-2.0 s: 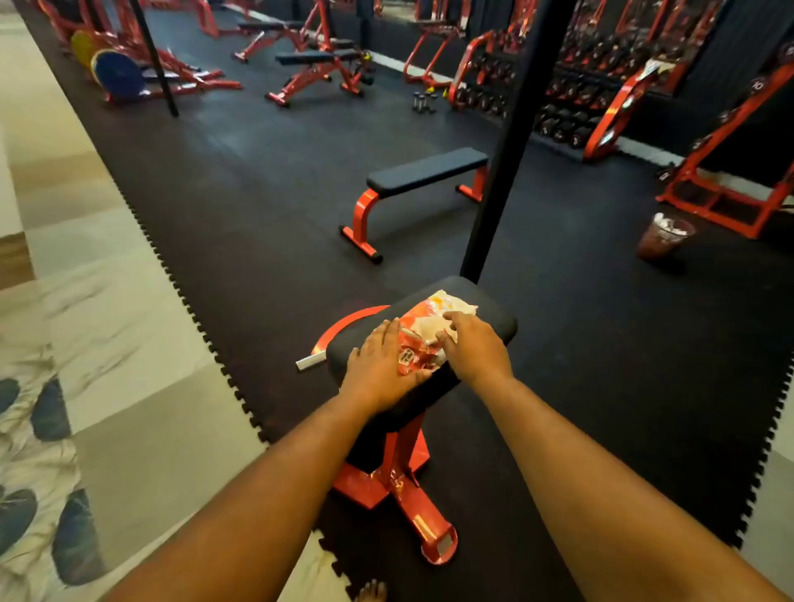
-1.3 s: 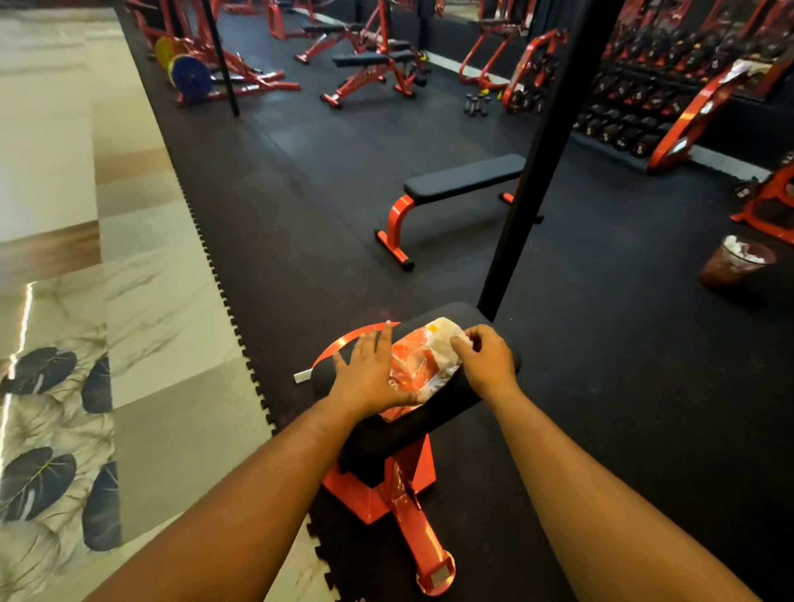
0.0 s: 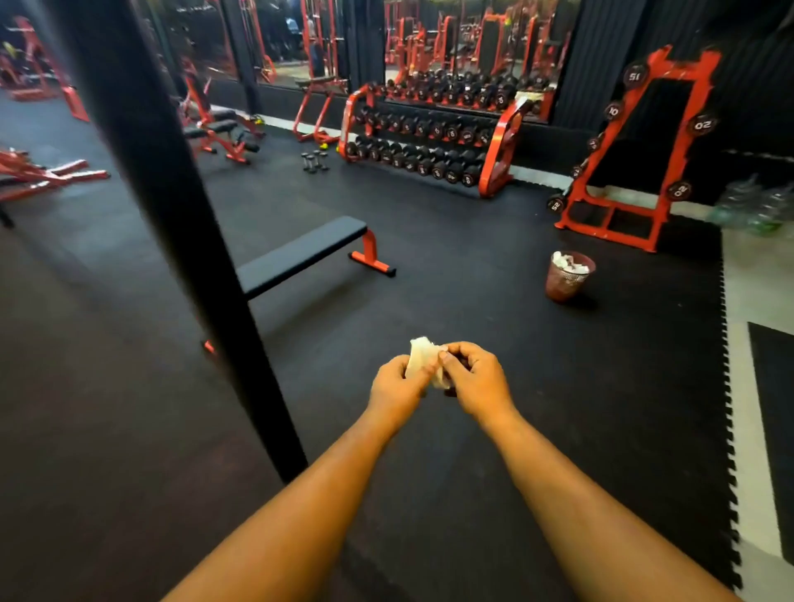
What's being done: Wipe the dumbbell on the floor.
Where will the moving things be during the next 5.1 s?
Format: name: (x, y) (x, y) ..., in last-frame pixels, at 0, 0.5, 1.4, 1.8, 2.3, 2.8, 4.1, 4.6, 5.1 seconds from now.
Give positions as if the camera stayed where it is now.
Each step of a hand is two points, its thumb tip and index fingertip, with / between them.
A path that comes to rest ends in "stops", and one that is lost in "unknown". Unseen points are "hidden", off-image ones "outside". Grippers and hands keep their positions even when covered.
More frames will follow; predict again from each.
white tissue: (426, 359) (480, 255) (450, 167) (445, 143) (422, 118) (407, 108) (353, 90) (331, 91) (319, 92)
left hand: (435, 360)/(428, 373) (467, 250)/(468, 250) (446, 169)/(445, 172) (441, 142)/(440, 145) (418, 121)/(417, 117) (403, 110)/(403, 105) (354, 88)/(353, 93) (329, 89)/(330, 92) (318, 90)/(317, 91)
right hand: (443, 356)/(437, 357) (489, 235)/(484, 235) (455, 160)/(454, 165) (449, 142)/(453, 136) (426, 116)/(428, 112) (410, 109)/(407, 105) (354, 89)/(354, 90) (332, 90)/(331, 90) (320, 90)/(318, 90)

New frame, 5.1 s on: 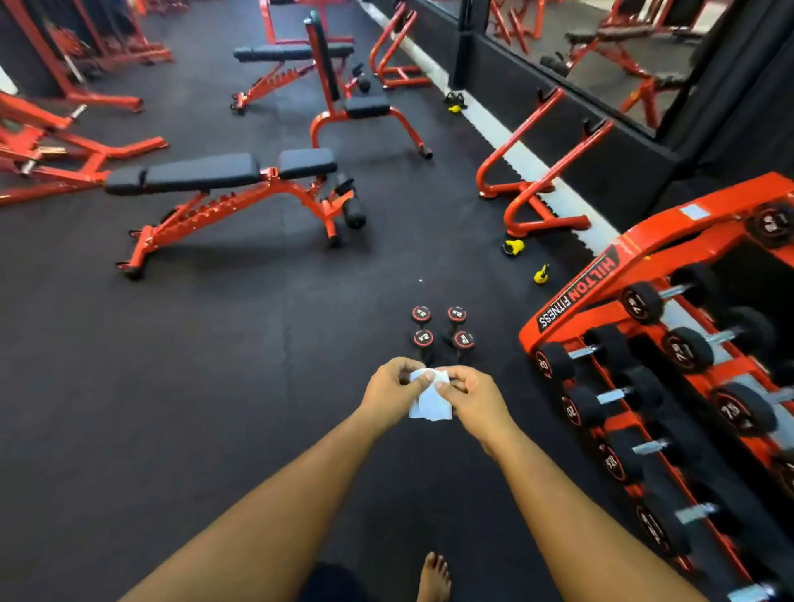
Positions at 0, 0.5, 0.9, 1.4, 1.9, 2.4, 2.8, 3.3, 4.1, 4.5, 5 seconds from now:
white tissue: (431, 395) (438, 299) (444, 323) (436, 334) (390, 347) (391, 349) (392, 351) (393, 354) (391, 355) (393, 362) (396, 370)
black and red 2.5 dumbbell: (423, 344) (423, 344) (423, 344) (426, 344) (394, 357) stops
left hand: (431, 376)/(425, 376) (431, 305)/(425, 308) (425, 333)/(417, 322) (428, 348)/(428, 327) (384, 364)/(377, 347) (379, 368)/(376, 350) stops
right hand: (439, 384)/(434, 375) (443, 294)/(440, 289) (447, 323)/(447, 319) (437, 334)/(438, 330) (394, 352)/(388, 344) (386, 361)/(382, 355) (384, 361)/(382, 357) (396, 355)/(393, 347) (394, 360)/(392, 353) (387, 363)/(382, 354) (396, 370)/(395, 367)

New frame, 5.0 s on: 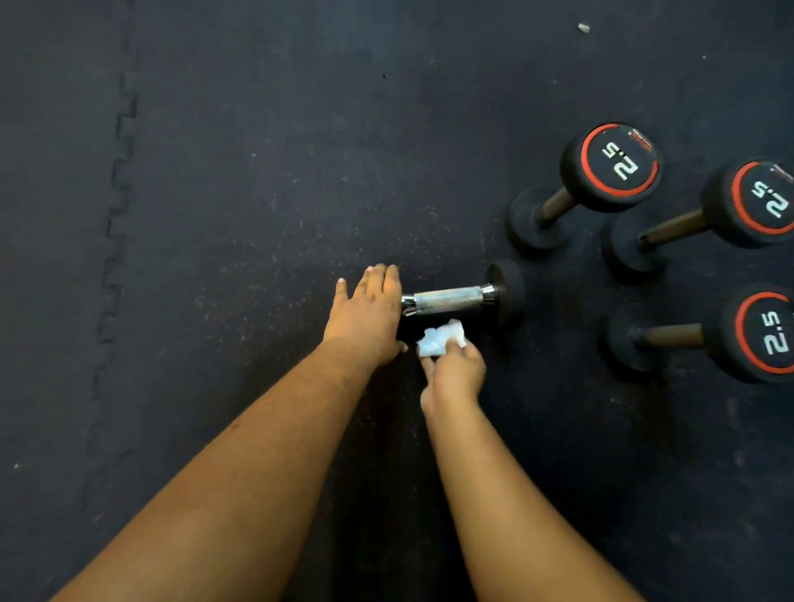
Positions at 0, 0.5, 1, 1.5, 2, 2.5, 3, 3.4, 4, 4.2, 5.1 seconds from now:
white tissue: (442, 338) (455, 287) (463, 291) (428, 326) (417, 284) (425, 281) (433, 279) (439, 277) (447, 342) (453, 289) (458, 289)
right hand: (444, 340)/(442, 324) (465, 287)/(452, 277) (469, 288)/(462, 279) (422, 321)/(418, 309) (414, 326)/(406, 293) (466, 318)/(464, 287) (439, 310)/(422, 273) (431, 319)/(420, 281) (464, 338)/(469, 330) (455, 296)/(451, 278) (467, 276)/(458, 280)

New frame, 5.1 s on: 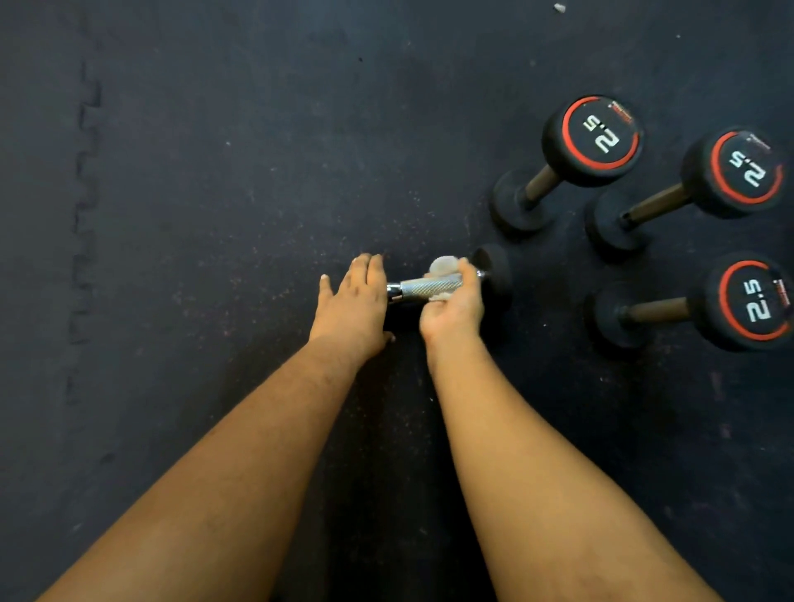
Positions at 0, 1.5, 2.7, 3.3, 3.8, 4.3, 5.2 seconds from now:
white tissue: (444, 274) (408, 284) (552, 231) (596, 243) (516, 243) hidden hidden
black and red 2.5 dumbbell: (431, 285) (430, 287) (405, 187) (389, 185) stops
black and red 2.5 dumbbell: (568, 161) (568, 161) (568, 161) (576, 165) (471, 266) (424, 281) (420, 282)
left hand: (391, 333)/(373, 252) (377, 324)/(375, 251) (427, 215)/(397, 108) (590, 206)/(636, 97) (477, 330)/(443, 263) (403, 344)/(353, 268) (396, 346)/(357, 267)
right hand: (453, 261)/(444, 265) (421, 318)/(406, 289) (553, 234)/(553, 216) (603, 245)/(605, 224) (532, 259)/(520, 232) (407, 324)/(386, 289) (427, 295)/(416, 262)

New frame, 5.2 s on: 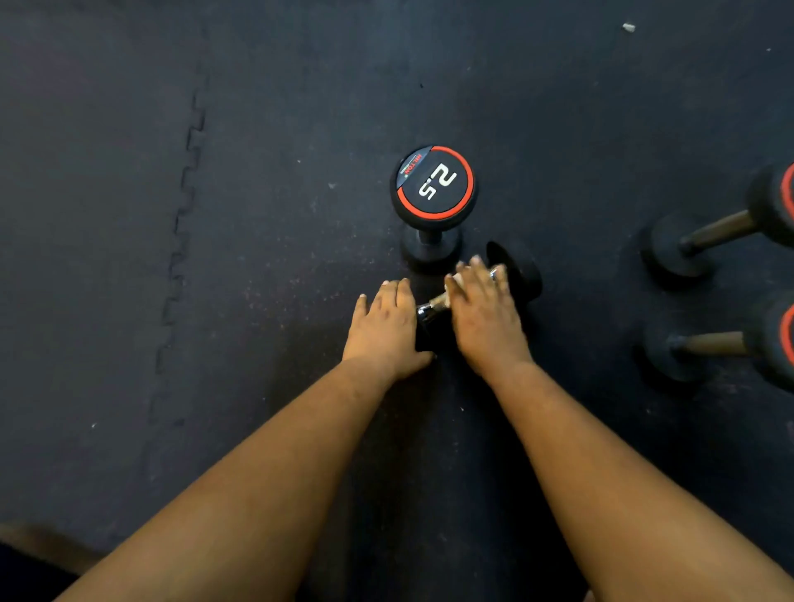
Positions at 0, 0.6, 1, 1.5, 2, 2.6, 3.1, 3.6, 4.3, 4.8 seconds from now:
white tissue: hidden (457, 286) (500, 306) (453, 299) (475, 294) (480, 283) (456, 300) (468, 310) (471, 279) (478, 278)
right hand: (465, 306)/(458, 274) (474, 299)/(459, 270) (506, 319)/(506, 290) (462, 291)/(454, 281) (481, 267)/(480, 272) (482, 261)/(478, 268) (456, 277)/(448, 286) (472, 311)/(468, 294) (476, 280)/(467, 274) (489, 270)/(480, 266)

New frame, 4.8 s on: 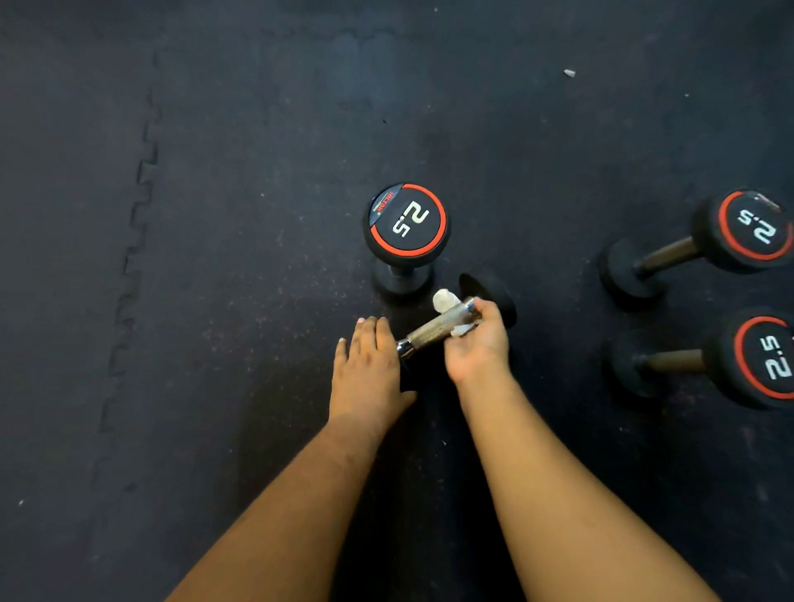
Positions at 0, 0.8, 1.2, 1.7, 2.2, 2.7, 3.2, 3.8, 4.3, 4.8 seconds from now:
white tissue: (452, 309) (458, 282) (462, 291) (424, 317) (511, 326) (608, 279) (677, 274) hidden hidden hidden
black and red 2.5 dumbbell: (438, 328) (434, 324) (433, 326) (436, 326) (484, 323) (532, 240) (560, 220) stops
left hand: (411, 385)/(378, 312) (411, 386)/(377, 308) (411, 386)/(377, 310) (408, 384)/(376, 310) (463, 405)/(440, 314) (548, 268)/(538, 173) (705, 271)/(681, 293) unknown
right hand: (462, 301)/(453, 297) (456, 302)/(449, 292) (457, 338)/(448, 301) (431, 368)/(408, 337) (531, 323)/(512, 308) (634, 277)/(628, 257) (685, 279)/(699, 264) unknown

